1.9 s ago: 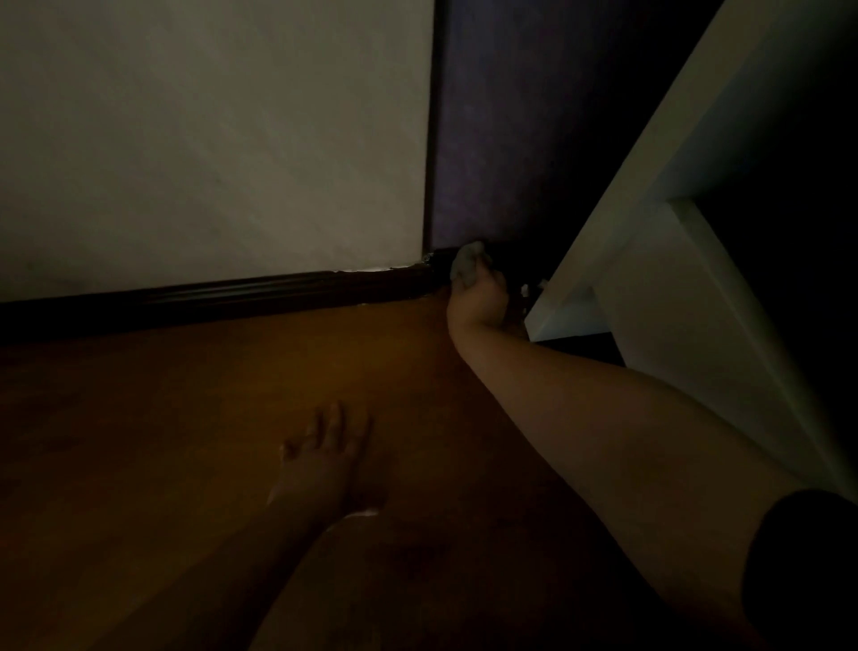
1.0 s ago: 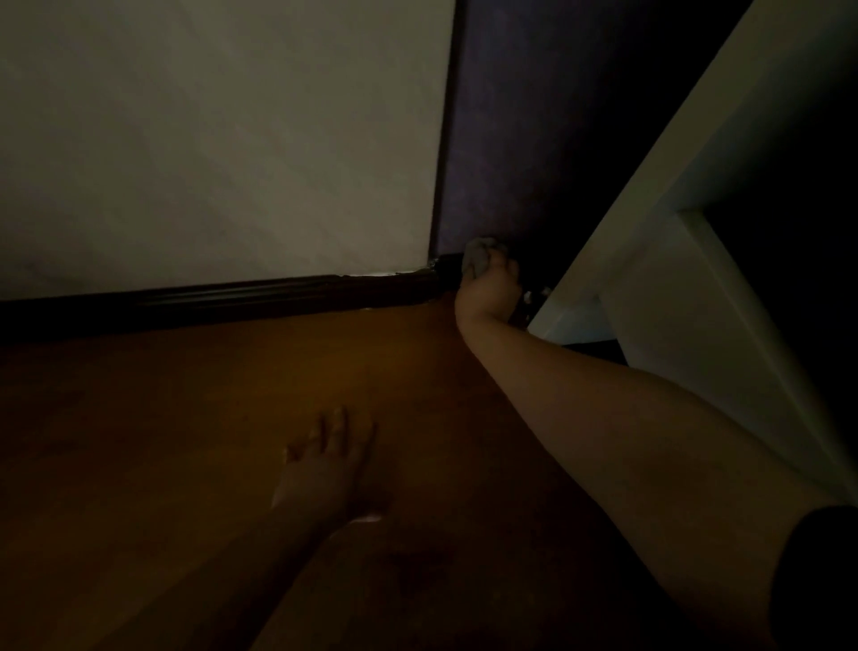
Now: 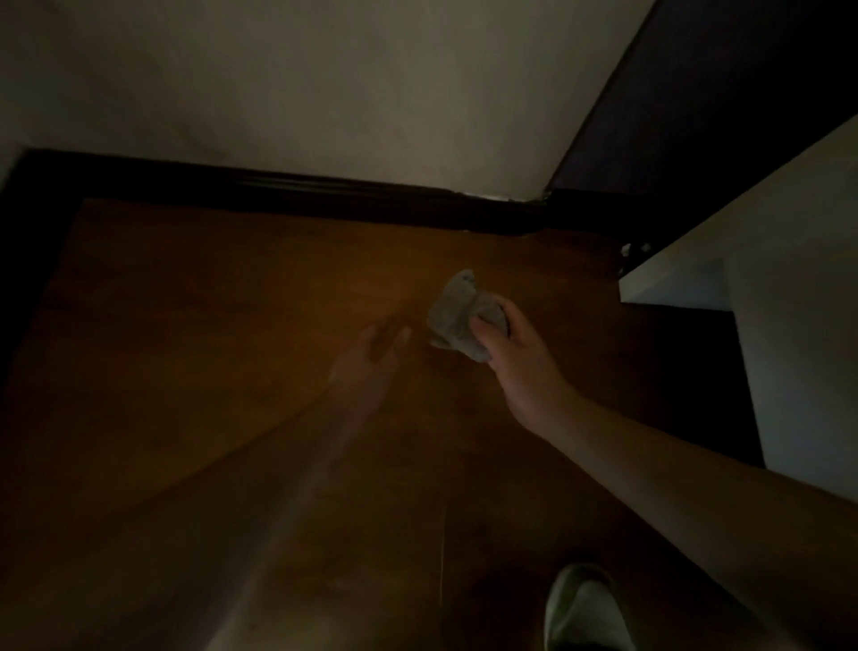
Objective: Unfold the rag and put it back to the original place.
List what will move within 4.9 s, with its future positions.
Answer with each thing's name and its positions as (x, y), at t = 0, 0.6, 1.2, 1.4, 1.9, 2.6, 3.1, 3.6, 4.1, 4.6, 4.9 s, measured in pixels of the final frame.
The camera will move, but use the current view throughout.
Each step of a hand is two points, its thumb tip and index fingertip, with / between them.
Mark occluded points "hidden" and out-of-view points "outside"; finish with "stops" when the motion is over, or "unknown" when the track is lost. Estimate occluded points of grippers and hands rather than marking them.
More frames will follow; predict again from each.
left hand: (407, 326)/(390, 318) (254, 346)/(362, 340) unknown

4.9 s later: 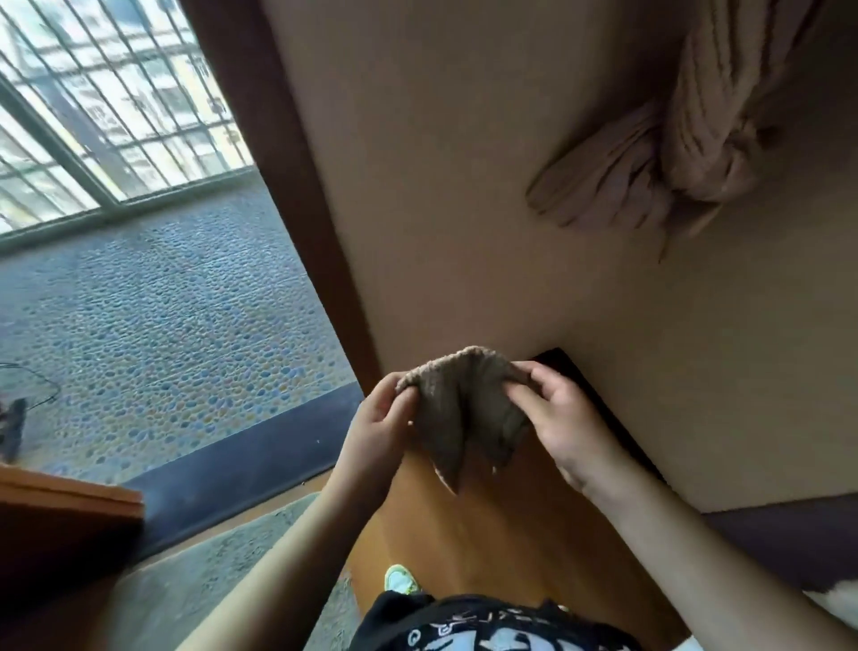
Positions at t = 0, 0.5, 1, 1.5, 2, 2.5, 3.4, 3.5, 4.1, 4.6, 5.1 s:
gray cleaning rag: (465, 407) (312, 400) (274, 370) (249, 448) outside outside outside outside outside hidden hidden
left hand: (417, 386)/(437, 382) (240, 377)/(254, 378) (276, 378)/(251, 368) (213, 450)/(196, 440) outside outside outside outside unknown
right hand: (499, 383)/(490, 371) (357, 350)/(349, 353) (280, 343)/(253, 343) (249, 410)/(220, 412) (209, 589)/(195, 585) outside outside outside outside unknown

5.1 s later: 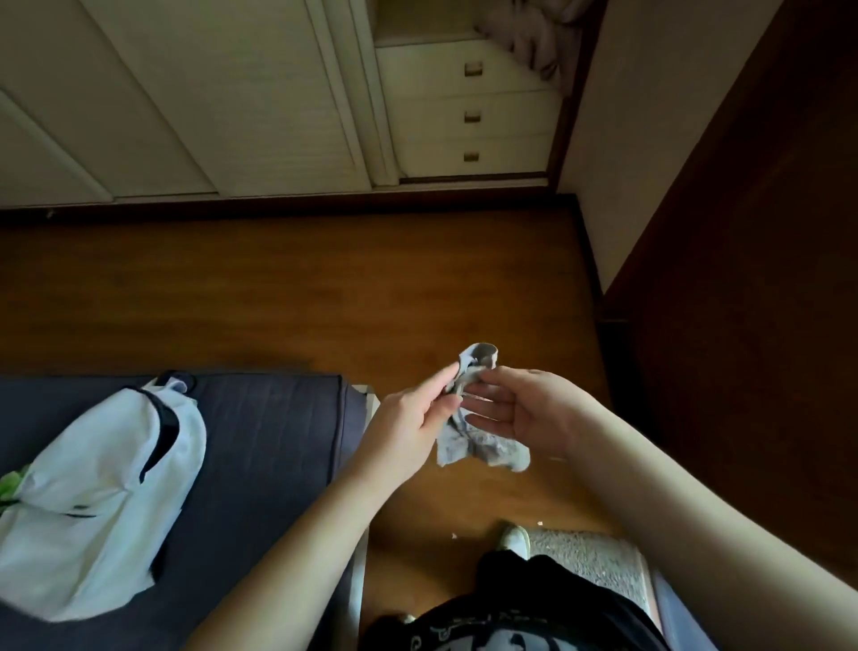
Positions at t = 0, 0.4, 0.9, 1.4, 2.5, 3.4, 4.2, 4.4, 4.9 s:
gray cleaning rag: (473, 409) (456, 329) (386, 307) (345, 184) (253, 44) (153, 50) (94, 85) (67, 98) outside
left hand: (460, 399)/(455, 355) (448, 333)/(447, 301) (364, 264)/(375, 252) (307, 168)/(314, 161) (180, 10)/(190, 6) (109, 33)/(114, 30) (36, 49)/(50, 65) (11, 80)/(27, 86) outside
right hand: (477, 375)/(465, 379) (464, 319)/(456, 322) (417, 273)/(416, 281) (387, 158)/(382, 149) outside outside/(148, 12) (108, 84)/(105, 101) (74, 82)/(71, 98) outside

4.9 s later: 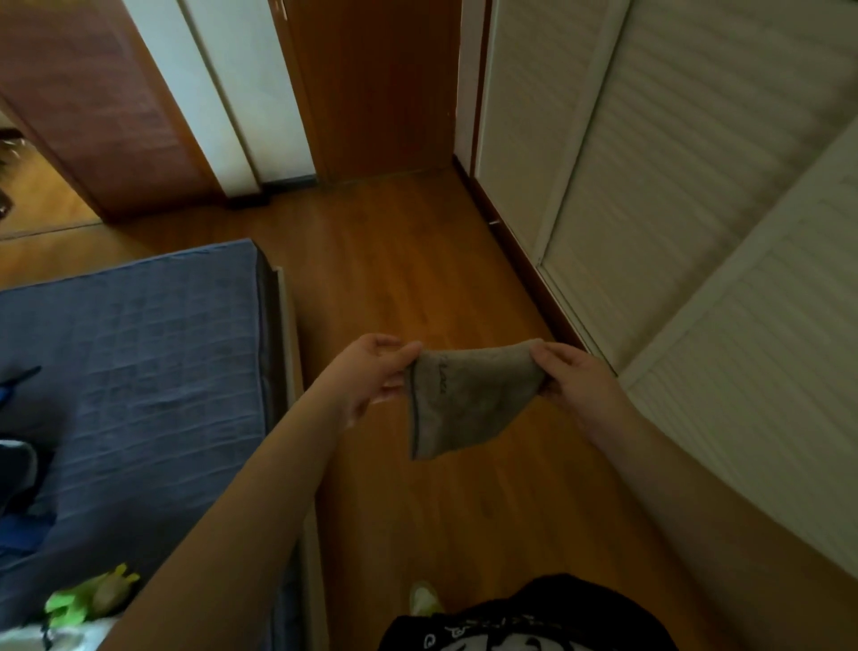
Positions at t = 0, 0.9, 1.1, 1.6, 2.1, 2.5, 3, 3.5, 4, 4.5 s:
gray cleaning rag: (469, 395) (454, 215) (429, 201) (339, 138) (329, 107) (359, 96) (321, 70) (273, 57) (255, 77) (233, 53)
left hand: (420, 346)/(409, 343) (420, 202)/(418, 182) (391, 189)/(385, 170) (301, 118)/(300, 125) (296, 98)/(294, 93) (331, 94)/(332, 92) (345, 97)/(310, 65) (261, 68)/(257, 59) (236, 72)/(233, 68) (210, 56)/(210, 58)
right hand: (535, 346)/(524, 343) (493, 198)/(492, 185) (465, 179)/(462, 165) (374, 103)/(370, 109) (351, 65)/(345, 73) (361, 58)/(359, 65) (332, 44)/(327, 50) (285, 35)/(283, 38) (269, 55)/(270, 60) (245, 40)/(243, 43)

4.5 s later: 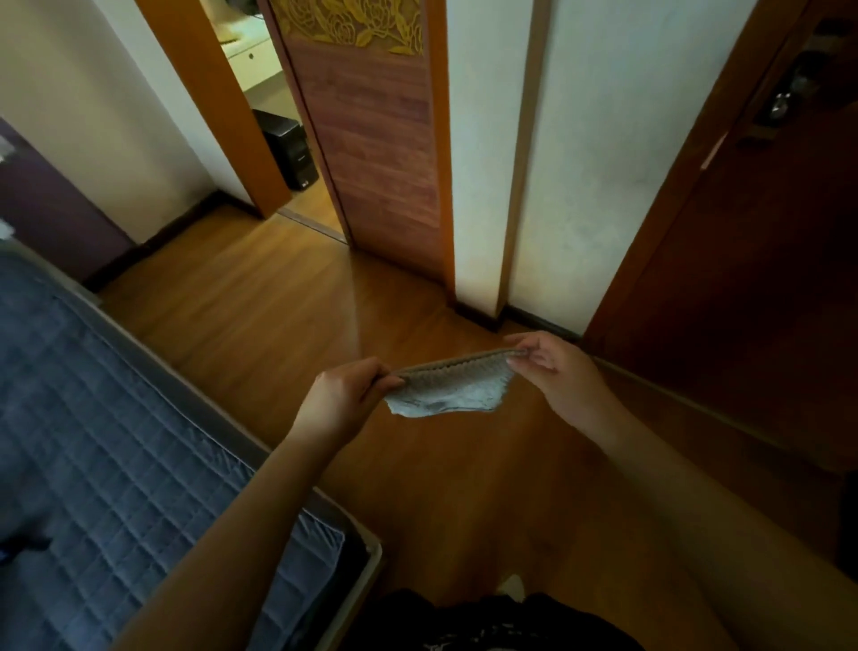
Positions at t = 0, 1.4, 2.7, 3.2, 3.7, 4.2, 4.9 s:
gray cleaning rag: (453, 384) (289, 179) (158, 159) (152, 115) (119, 109) (107, 99) (131, 88)
left hand: (395, 378)/(391, 385) (247, 158)/(259, 167) (123, 160)/(121, 157) (125, 117)/(119, 117) (94, 114)/(88, 123) (91, 106)/(83, 108) (123, 95)/(112, 100)
right hand: (508, 357)/(504, 352) (319, 158)/(310, 154) (175, 137)/(173, 140) (169, 98)/(160, 92) (122, 85)/(124, 87) (114, 83)/(115, 78) (137, 78)/(135, 74)

